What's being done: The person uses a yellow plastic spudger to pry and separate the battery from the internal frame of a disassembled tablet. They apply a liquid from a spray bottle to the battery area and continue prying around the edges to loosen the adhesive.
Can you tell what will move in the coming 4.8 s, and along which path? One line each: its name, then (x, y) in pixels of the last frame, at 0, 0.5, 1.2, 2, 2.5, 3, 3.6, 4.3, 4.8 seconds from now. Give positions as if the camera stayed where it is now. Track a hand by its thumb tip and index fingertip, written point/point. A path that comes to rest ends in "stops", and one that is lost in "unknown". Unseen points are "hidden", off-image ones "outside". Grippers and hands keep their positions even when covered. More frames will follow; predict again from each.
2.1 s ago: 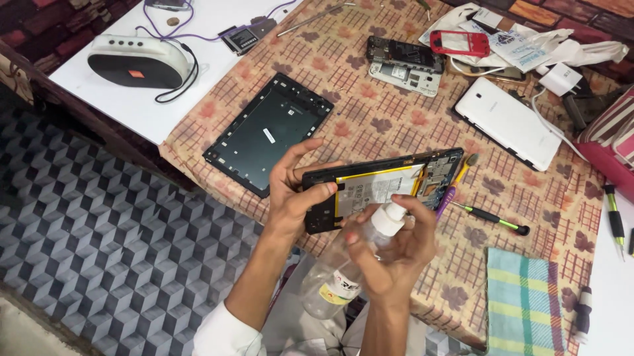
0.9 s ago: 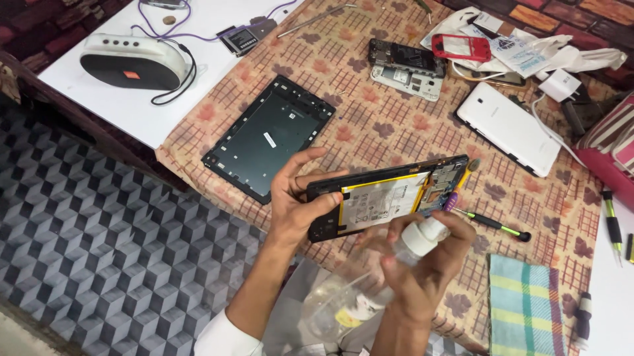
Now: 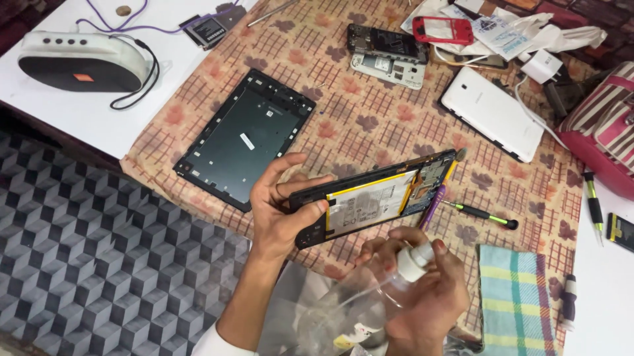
opened tablet with yellow-edged battery: (371, 200) (372, 199) (354, 190) (369, 187) (380, 192) stops
clear spray bottle: (357, 311) (342, 286) (457, 309) (615, 203) (611, 175) (541, 184) stops
yellow and purple toothbrush-like tool: (442, 191) (442, 191) (442, 191) (442, 191) (442, 191) (442, 191) (442, 191) (410, 180) (384, 176)
left hand: (323, 205)/(307, 157) (323, 207)/(308, 160) (307, 180)/(288, 168) (352, 214)/(315, 180) (371, 272)/(327, 186) (371, 267)/(331, 168) (370, 261)/(330, 166) (365, 261)/(334, 169) (364, 262)/(330, 170)
right hand: (445, 247)/(395, 237) (425, 227)/(406, 216) (597, 290)/(525, 266) (618, 138)/(610, 127) (624, 139)/outside (613, 213)/outside (453, 211)/(467, 228) (430, 230)/(430, 190) (404, 208)/(400, 188)

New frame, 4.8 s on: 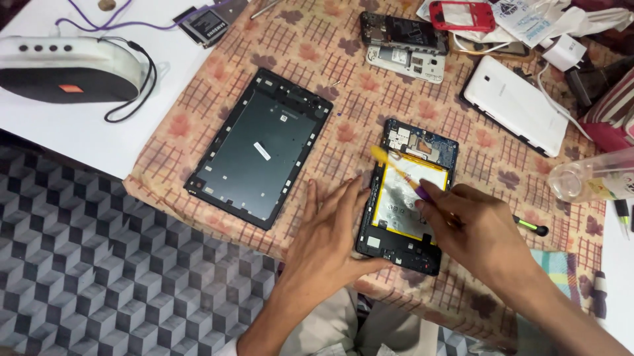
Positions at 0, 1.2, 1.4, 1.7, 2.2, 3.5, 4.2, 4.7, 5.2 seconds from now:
opened tablet with yellow-edged battery: (407, 196) (412, 199) (407, 225) (411, 237) (405, 224) stops
yellow and purple toothbrush-like tool: (418, 188) (465, 260) (469, 258) (487, 285) (472, 284) (461, 273) (449, 292) (438, 295) (460, 297)
left hand: (390, 270)/(351, 175) (393, 161)/(387, 121) (375, 217)/(348, 172) (365, 268)/(368, 216) (368, 258)/(356, 213) (352, 262)/(360, 208) (355, 243)/(363, 221) (340, 246)/(362, 223) (356, 253)/(362, 224)
right hand: (430, 212)/(424, 190) (462, 272)/(464, 253) (467, 264)/(465, 246) (491, 298)/(486, 275) (485, 296)/(474, 275) (474, 295)/(458, 277) (456, 324)/(442, 289) (444, 330)/(433, 296) (466, 322)/(450, 292)

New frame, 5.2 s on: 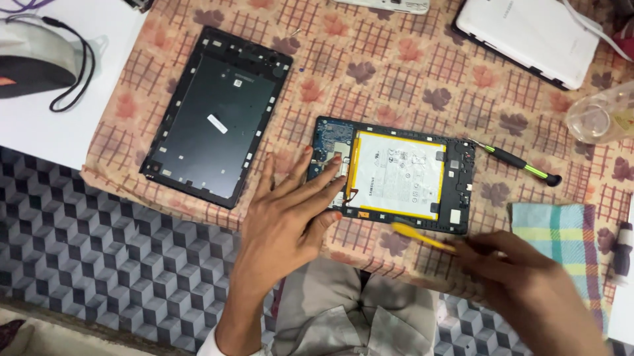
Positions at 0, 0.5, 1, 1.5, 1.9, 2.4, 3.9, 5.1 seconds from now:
yellow and purple toothbrush-like tool: (458, 251) (484, 263) (482, 256) (448, 232) (422, 223) (417, 229) (416, 248) (412, 257)
left hand: (335, 213)/(341, 181) (335, 212)/(342, 184) (333, 212)/(340, 184) (327, 211)/(338, 183) (308, 215)/(336, 180) (308, 216)/(338, 179) (306, 215)/(336, 183) (317, 218)/(342, 192)
right hand: (470, 275)/(452, 245) (506, 294)/(481, 254) (489, 289)/(483, 245) (460, 261)/(444, 234) (441, 246)/(409, 227) (447, 258)/(421, 234) (414, 267)/(415, 242) (428, 266)/(417, 256)

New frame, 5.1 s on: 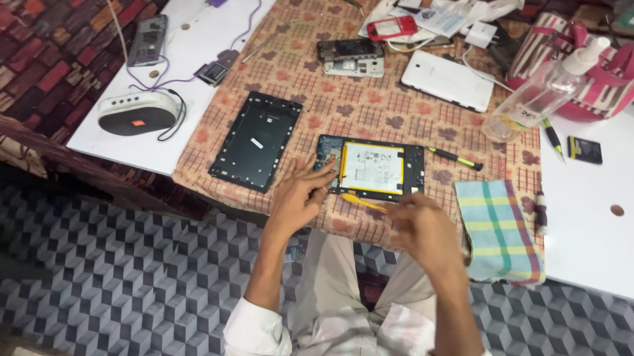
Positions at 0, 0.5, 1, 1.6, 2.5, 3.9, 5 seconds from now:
yellow and purple toothbrush-like tool: (386, 211) (397, 205) (440, 216) (385, 204) (398, 207) (426, 218) (429, 227)
left hand: (321, 190)/(337, 172) (324, 197)/(344, 176) (329, 194)/(348, 181) (344, 197)/(342, 176) (350, 188)/(355, 152) (344, 190)/(363, 161) (348, 179)/(357, 169)
right hand: (398, 215)/(390, 210) (401, 211)/(400, 203) (447, 222)/(448, 214) (401, 210)/(394, 200) (405, 211)/(395, 202) (441, 230)/(433, 216) (438, 236)/(431, 223)

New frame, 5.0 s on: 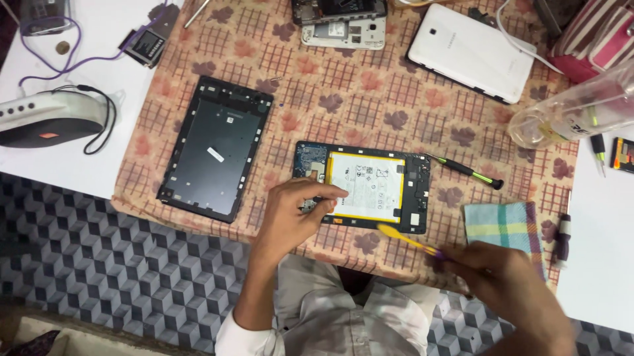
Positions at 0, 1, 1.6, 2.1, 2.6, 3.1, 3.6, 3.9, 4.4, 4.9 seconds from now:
yellow and purple toothbrush-like tool: (432, 251) (451, 250) (445, 251) (444, 252) (432, 245) (436, 245) (425, 241) (428, 243) (423, 245) (426, 234)
left hand: (329, 202)/(340, 191) (330, 201)/(343, 190) (333, 201)/(345, 193) (333, 200)/(344, 192) (333, 203)/(342, 194) (332, 201)/(341, 191) (335, 195)/(345, 186) (257, 169)/(289, 193) (273, 204)/(410, 197) (345, 286)/(427, 257)
right hand: (442, 264)/(435, 245) (461, 260)/(454, 248) (458, 255)/(454, 239) (467, 260)/(464, 240) (440, 251)/(442, 238) (442, 255)/(445, 249) (430, 252)/(434, 239) (443, 251)/(444, 241) (434, 255)/(433, 232) (444, 249)/(447, 233)

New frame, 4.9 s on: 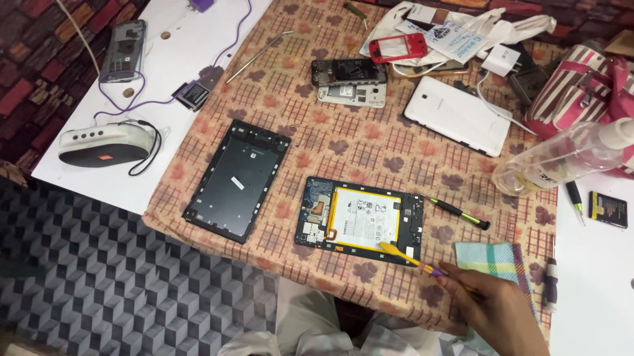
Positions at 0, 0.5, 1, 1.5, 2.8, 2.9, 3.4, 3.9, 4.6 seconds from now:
yellow and purple toothbrush-like tool: (428, 268) (428, 261) (406, 266) (400, 264) (437, 280) (451, 288) (470, 281) (438, 268) (453, 272)
left hand: (354, 281)/(422, 266) outside/(442, 348) (351, 206)/(361, 191) (347, 221)/(366, 200) (359, 228)/(364, 203) stops
right hand: (444, 284)/(448, 269) (445, 278)/(441, 263) (421, 281)/(419, 269) (413, 281)/(408, 270) (450, 290)/(445, 275) (463, 294)/(460, 278) (485, 291)/(487, 278) (455, 281)/(452, 271) (462, 281)/(462, 269)

